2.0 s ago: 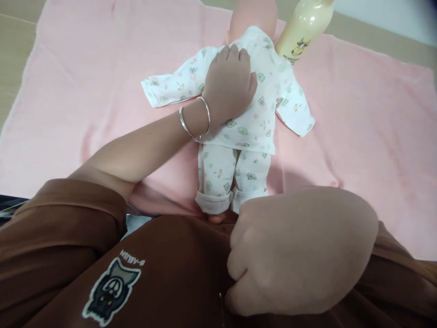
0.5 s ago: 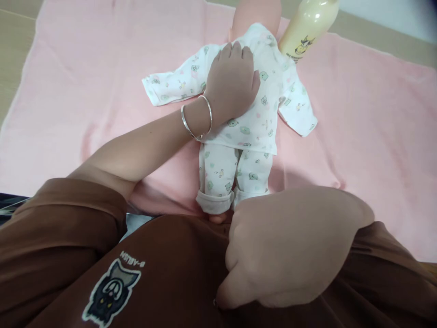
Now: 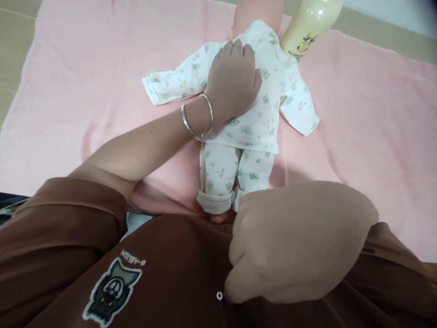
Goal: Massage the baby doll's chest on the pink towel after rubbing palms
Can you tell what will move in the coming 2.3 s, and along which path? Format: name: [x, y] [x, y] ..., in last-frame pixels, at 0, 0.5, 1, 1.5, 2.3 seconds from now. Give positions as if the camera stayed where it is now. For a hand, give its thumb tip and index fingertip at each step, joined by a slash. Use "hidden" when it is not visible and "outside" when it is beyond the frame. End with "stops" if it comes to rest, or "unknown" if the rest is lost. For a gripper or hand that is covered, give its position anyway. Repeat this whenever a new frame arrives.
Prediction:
right hand: [252, 289]/[246, 308] [251, 290]/[239, 309] [248, 280]/[219, 298] [249, 294]/[231, 300] [226, 298]/[224, 310]

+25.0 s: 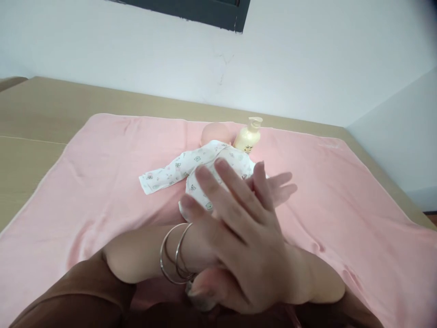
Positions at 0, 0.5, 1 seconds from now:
left hand: [223, 158]/[230, 144] [188, 126]/[242, 121] [235, 158]/[264, 137]
right hand: [184, 285]/[169, 206] [189, 242]/[187, 176] [224, 225]/[215, 146]

